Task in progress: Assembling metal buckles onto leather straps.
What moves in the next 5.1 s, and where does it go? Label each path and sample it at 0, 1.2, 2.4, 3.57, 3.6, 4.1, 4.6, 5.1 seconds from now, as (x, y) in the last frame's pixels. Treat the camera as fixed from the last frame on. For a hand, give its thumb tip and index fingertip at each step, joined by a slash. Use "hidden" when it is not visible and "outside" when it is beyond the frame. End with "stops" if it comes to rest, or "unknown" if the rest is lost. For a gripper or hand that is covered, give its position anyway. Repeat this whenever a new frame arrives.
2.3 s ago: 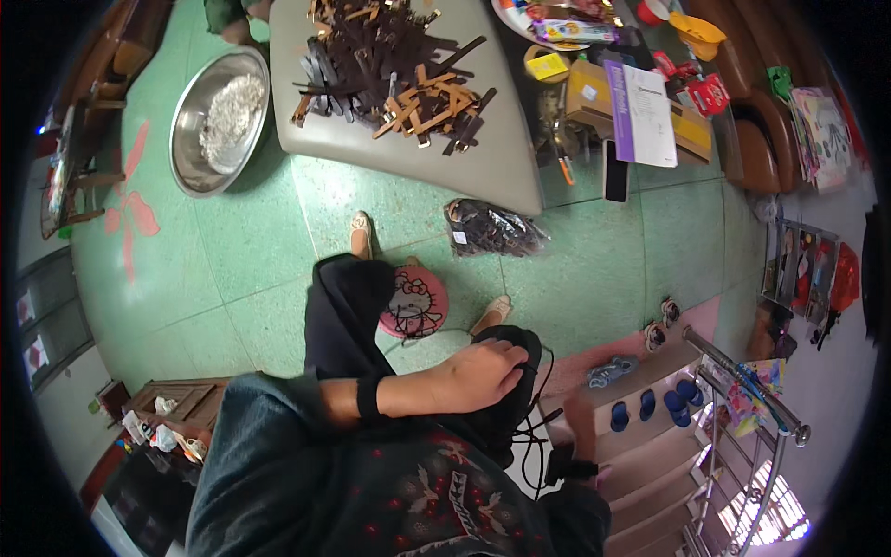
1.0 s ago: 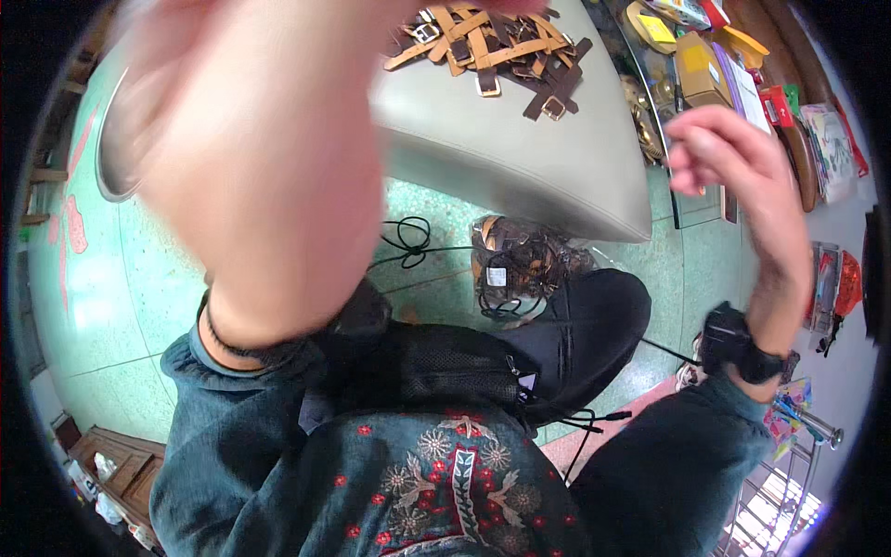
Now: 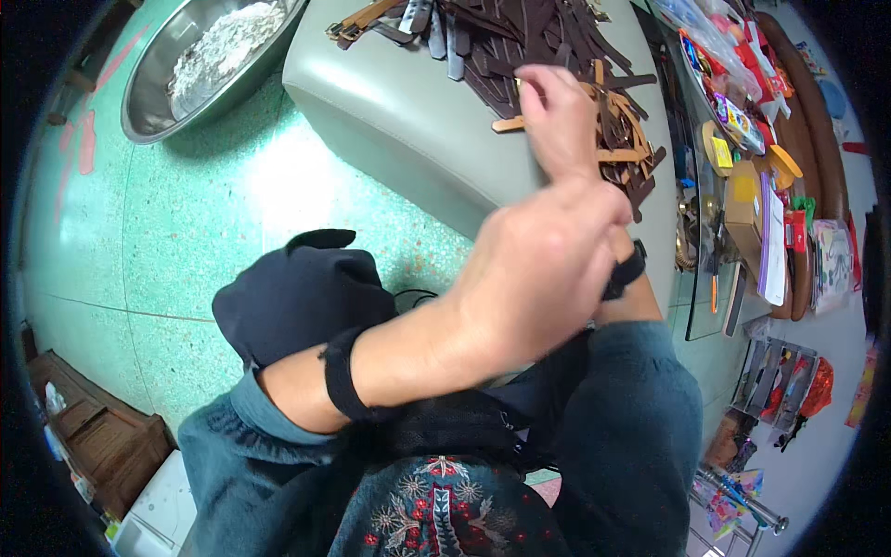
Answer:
long brown T-shaped leather strap with buckle: hidden (629, 49) (545, 245) (533, 224) (533, 225) (534, 223) (549, 220) (562, 270)
short brown cross-shaped leather strap with buckle: (639, 192) (639, 192) hidden (610, 220) (602, 223) (587, 237) (593, 256) (591, 287)
left hand: (595, 224)/(612, 214) (575, 190)/(567, 202) (547, 229)/(555, 222) (534, 200)/(547, 203) (534, 199)/(547, 203) (536, 197)/(553, 196) (553, 222)/(567, 227) (554, 264)/(569, 278)
right hand: (527, 83)/(526, 77) (682, 14)/(666, 17) (598, 174)/(600, 163) (621, 244)/(624, 236) (613, 238)/(616, 226) (593, 243)/(592, 245) (597, 252)/(592, 252) (596, 277)/(590, 276)

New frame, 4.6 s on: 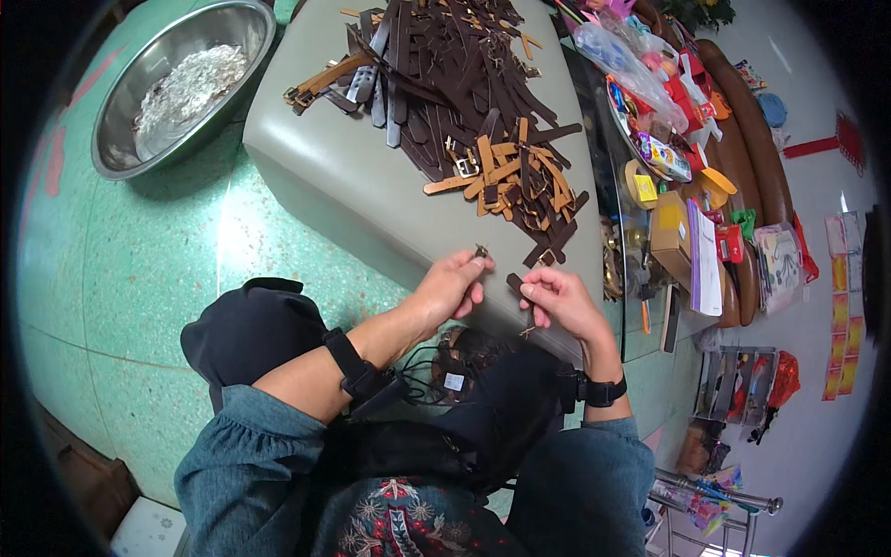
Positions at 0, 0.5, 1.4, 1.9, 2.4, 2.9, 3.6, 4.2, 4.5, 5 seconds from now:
long brown T-shaped leather strap with buckle: (477, 265) (491, 307) (490, 326) (479, 311) (482, 304) (392, 329) (467, 343) (450, 337) (400, 325) (402, 318)
short brown cross-shaped leather strap with buckle: (521, 292) (521, 320) (503, 322) (512, 317) (493, 329) (505, 373) (469, 359) (457, 339) stops
left hand: (481, 265)/(495, 269) (483, 303)/(499, 314) (499, 322)/(492, 338) (497, 322)/(489, 338) (491, 321)/(483, 337) (496, 363)/(481, 350) (470, 362)/(467, 358) (458, 350)/(457, 335) (449, 345)/(443, 333) (450, 342)/(444, 334)
right hand: (524, 289)/(520, 289) (525, 311)/(520, 311) (507, 322)/(506, 320) (534, 309)/(525, 314) (515, 323)/(511, 320) (506, 364)/(493, 353) (479, 357)/(480, 345) (470, 344)/(463, 334) (465, 344)/(463, 344) (468, 335)/(469, 338)

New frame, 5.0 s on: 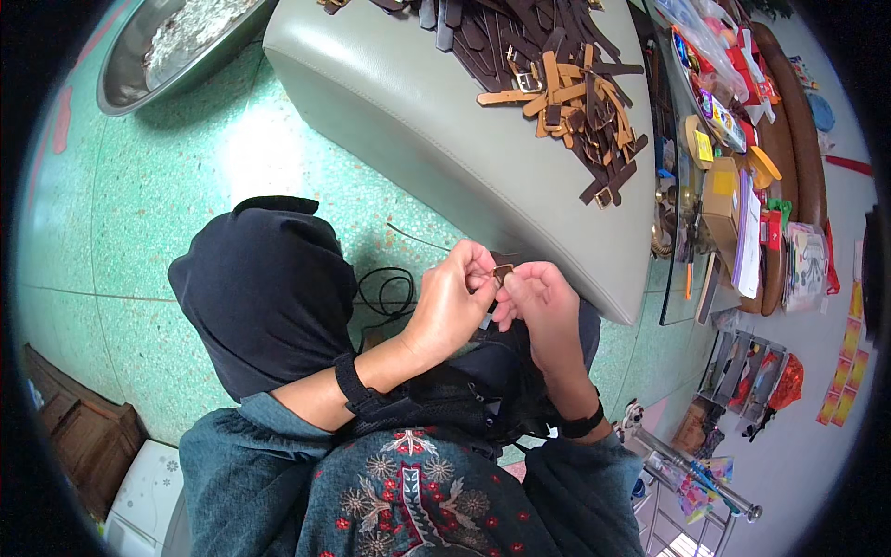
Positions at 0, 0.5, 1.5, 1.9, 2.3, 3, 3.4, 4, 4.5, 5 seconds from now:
long brown T-shaped leather strap with buckle: (439, 246) (427, 261) (461, 265) (482, 310) (485, 280) (518, 308) (515, 315) (500, 326) (507, 302) (501, 293)
short brown cross-shaped leather strap with buckle: (503, 274) (508, 284) (499, 313) (564, 315) (570, 330) (544, 319) (540, 320) (517, 334) (518, 315) (520, 312)
left hand: (491, 279)/(486, 269) (503, 296)/(497, 282) (506, 318)/(504, 311) (461, 322)/(481, 295) (475, 324)/(490, 314) (513, 318)/(518, 312) (511, 315)/(510, 328) (511, 325)/(511, 338) (505, 301)/(492, 303) (481, 270)/(481, 282)
right hand: (513, 273)/(513, 277) (512, 266)/(513, 259) (518, 310)/(515, 294) (580, 364)/(568, 358) (585, 322)/(577, 323) (555, 314)/(545, 314) (548, 315)/(538, 312) (527, 326)/(525, 326) (523, 312)/(521, 309) (525, 307)/(522, 311)

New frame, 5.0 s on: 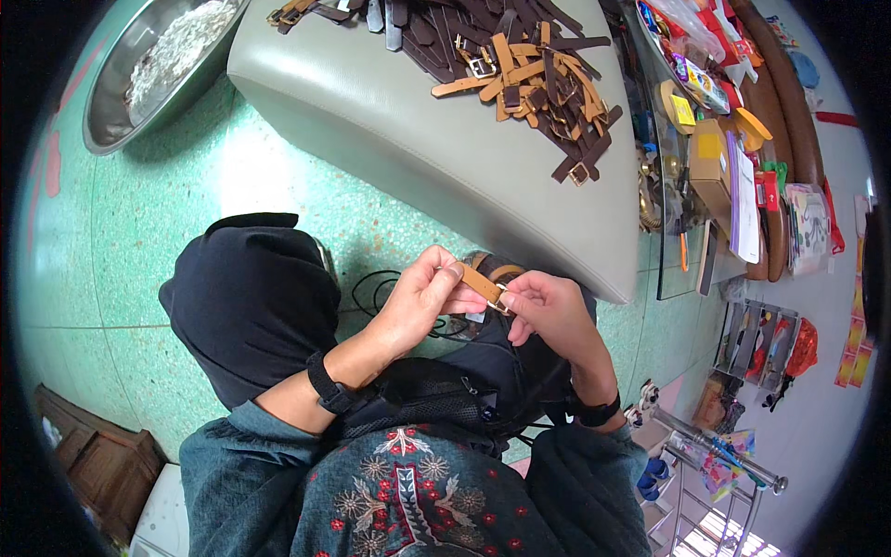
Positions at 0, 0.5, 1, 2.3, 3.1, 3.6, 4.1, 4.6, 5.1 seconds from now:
long brown T-shaped leather strap with buckle: (480, 283) (499, 318) (479, 282) (450, 235) (478, 264) (510, 257) (595, 330) (571, 343) (564, 336)
short brown cross-shaped leather strap with buckle: (503, 301) (505, 288) (488, 282) (482, 233) (493, 278) (586, 251) (622, 316) (594, 344) (593, 337)
clear plastic bag of straps: (490, 273) (490, 273) (490, 273) (490, 273) (490, 273) (490, 273) (524, 306) (518, 298) (511, 299)
left hand: (457, 262)/(459, 274) (491, 321)/(487, 308) (476, 298)/(482, 279) (471, 276)/(459, 262) (481, 301)/(477, 282) (475, 283)/(472, 276) (507, 279)/(505, 275) (499, 303)/(498, 304) (537, 315)/(520, 289)
right hand: (506, 295)/(506, 300) (507, 309)/(503, 310) (495, 285)/(480, 286) (481, 281)/(488, 278) (508, 259)/(510, 261) (576, 263)/(562, 262) (623, 324)/(620, 330) (594, 328)/(590, 333) (507, 350)/(500, 344)

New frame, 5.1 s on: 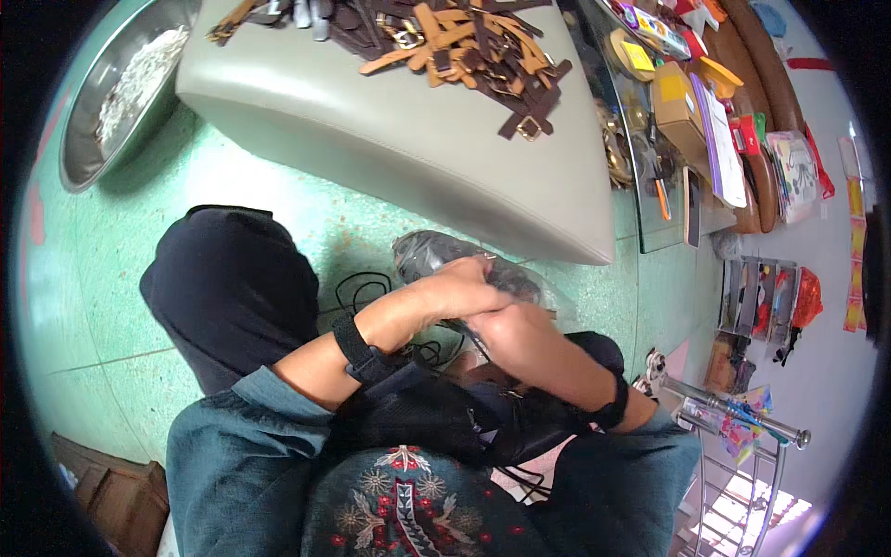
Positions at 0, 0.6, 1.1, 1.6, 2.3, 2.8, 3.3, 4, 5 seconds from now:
long brown T-shaped leather strap with buckle: (550, 308) (511, 282) hidden hidden hidden hidden hidden hidden hidden
short brown cross-shaped leather strap with buckle: (581, 306) (561, 277) hidden hidden hidden hidden hidden hidden hidden
clear plastic bag of straps: (480, 272) (473, 268) (470, 261) (466, 253) (456, 258) stops
long brown T-shaped leather strap with buckle: hidden hidden hidden hidden (421, 4) outside (451, 173) (438, 176) (446, 176)
short brown cross-shaped leather strap with buckle: (529, 113) (529, 113) (529, 113) (529, 113) (529, 113) (529, 113) (529, 113) (554, 139) (516, 167)
left hand: (511, 286)/(492, 262) (423, 243)/(413, 252) (414, 244)/(407, 243) (416, 216)/(411, 217) (404, 196)/(398, 172) (374, 159)/(385, 127) (449, 188)/(458, 191) (441, 187)/(450, 191) (449, 185)/(457, 192)
right hand: (480, 326)/(473, 321) (546, 310)/(544, 280) (522, 257)/(546, 231) (566, 252)/(570, 254) outside outside (483, 219)/(478, 202) (566, 138)/(574, 140) (521, 171)/(528, 175)

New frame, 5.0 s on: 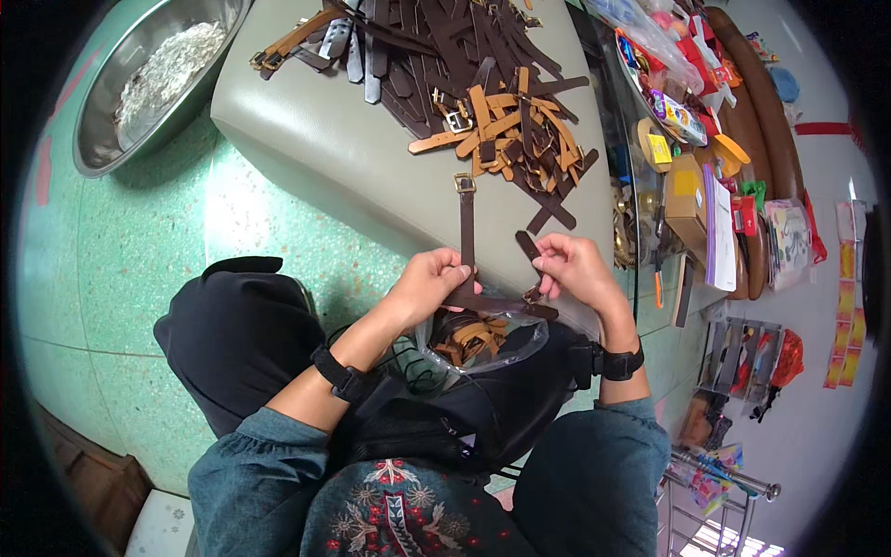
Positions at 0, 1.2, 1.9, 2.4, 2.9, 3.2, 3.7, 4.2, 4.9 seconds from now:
long brown T-shaped leather strap with buckle: (468, 258) (453, 290) (485, 307) (474, 286) (466, 282) (463, 282) (463, 289) (464, 288) (469, 309)
short brown cross-shaped leather strap with buckle: (533, 262) (520, 295) (499, 316) (487, 289) (491, 287) (494, 287) (484, 296) (485, 297) (486, 303)
left hand: (470, 267)/(475, 272) (461, 268)/(479, 272) (479, 304)/(481, 320) (474, 292)/(473, 307) (476, 290)/(473, 307) (474, 295)/(469, 309) (468, 299)/(463, 311) (470, 300)/(465, 311) (463, 290)/(453, 281)
right hand: (536, 260)/(541, 264) (528, 294)/(520, 297) (503, 298)/(495, 306) (510, 275)/(505, 270) (514, 274)/(514, 277) (520, 274)/(517, 277) (508, 284)/(509, 287) (507, 287)/(507, 289) (493, 315)/(491, 310)

